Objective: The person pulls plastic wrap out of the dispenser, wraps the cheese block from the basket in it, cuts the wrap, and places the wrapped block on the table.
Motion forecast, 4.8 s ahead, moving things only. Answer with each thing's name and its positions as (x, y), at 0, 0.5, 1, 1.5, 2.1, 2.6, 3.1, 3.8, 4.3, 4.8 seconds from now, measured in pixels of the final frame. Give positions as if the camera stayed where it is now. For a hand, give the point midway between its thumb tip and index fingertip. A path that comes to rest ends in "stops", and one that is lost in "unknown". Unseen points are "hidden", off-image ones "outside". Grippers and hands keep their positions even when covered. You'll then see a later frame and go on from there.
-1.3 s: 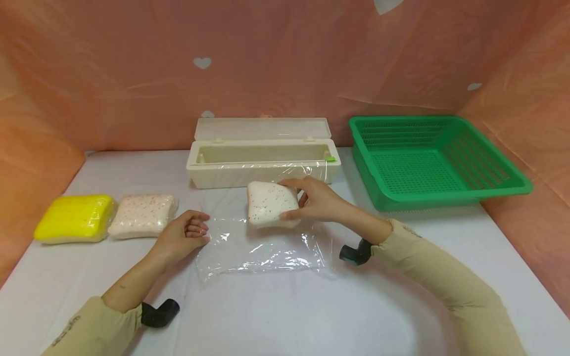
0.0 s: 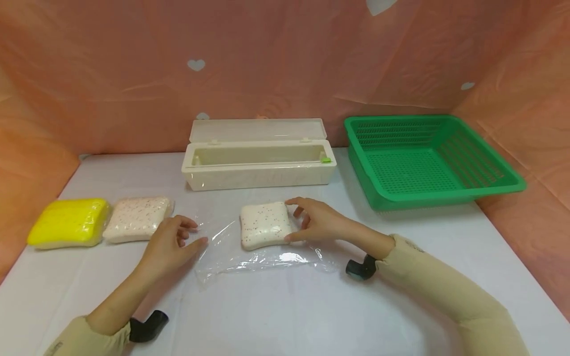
clear plastic wrap sheet: (264, 240) (264, 238) (264, 235) (263, 225) (262, 220) (262, 221) (262, 221) (262, 219) (262, 218) (262, 212)
left hand: (198, 235) (218, 282) (204, 275) (195, 251) (199, 227) (203, 226) (202, 216) (244, 237) (245, 233) (243, 221)
right hand: (282, 224) (314, 266) (324, 259) (323, 241) (314, 222) (311, 214) (312, 199) (276, 236) (274, 230) (275, 209)

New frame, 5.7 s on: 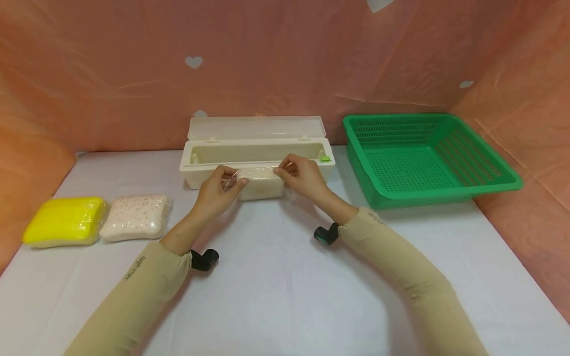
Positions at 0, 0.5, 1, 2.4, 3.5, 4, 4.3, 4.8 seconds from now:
left hand: (238, 178) (234, 177) (265, 175) (318, 158) (313, 158) (315, 154) (313, 153) (321, 158)
right hand: (274, 171) (288, 177) (323, 161) (321, 159) (316, 160) stops

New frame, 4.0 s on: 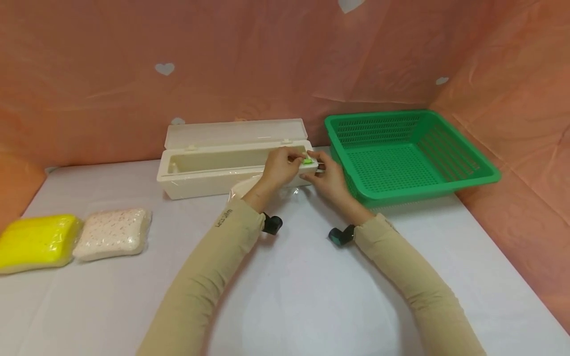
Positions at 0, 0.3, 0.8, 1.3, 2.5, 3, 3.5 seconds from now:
small green slide cutter: (307, 161) (307, 162) (307, 161) (300, 162) (281, 163) (243, 166) (214, 169)
left hand: (298, 157) (296, 156) (304, 161) (295, 161) (277, 164) (241, 166) (212, 168)

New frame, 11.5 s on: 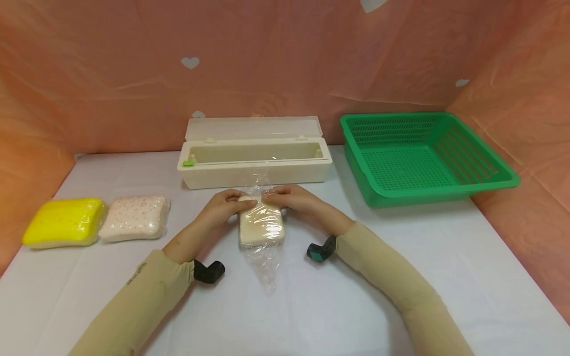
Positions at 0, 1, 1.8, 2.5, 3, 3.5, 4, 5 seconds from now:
left hand: (246, 199) (248, 193) (244, 218) (253, 226) (257, 219) (256, 217) (258, 211) (250, 226)
right hand: (260, 197) (266, 193) (271, 213) (264, 229) (262, 219) (261, 215) (261, 210) (269, 207)

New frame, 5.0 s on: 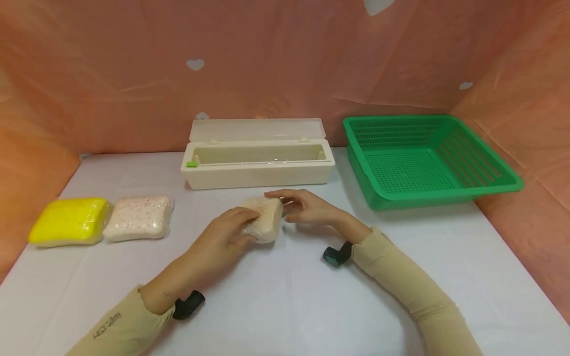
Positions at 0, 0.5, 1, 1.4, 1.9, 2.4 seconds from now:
white speckled cheese block: (261, 219) (249, 218) (233, 215) (220, 211) (207, 212) (200, 212)
clear plastic wrap sheet: (261, 219) (249, 218) (233, 215) (220, 211) (207, 212) (200, 212)
left hand: (253, 227) (228, 218) (203, 206) (193, 204) (182, 207) (176, 205)
right hand: (272, 208) (260, 203) (247, 197) (238, 198) (224, 203) (217, 205)

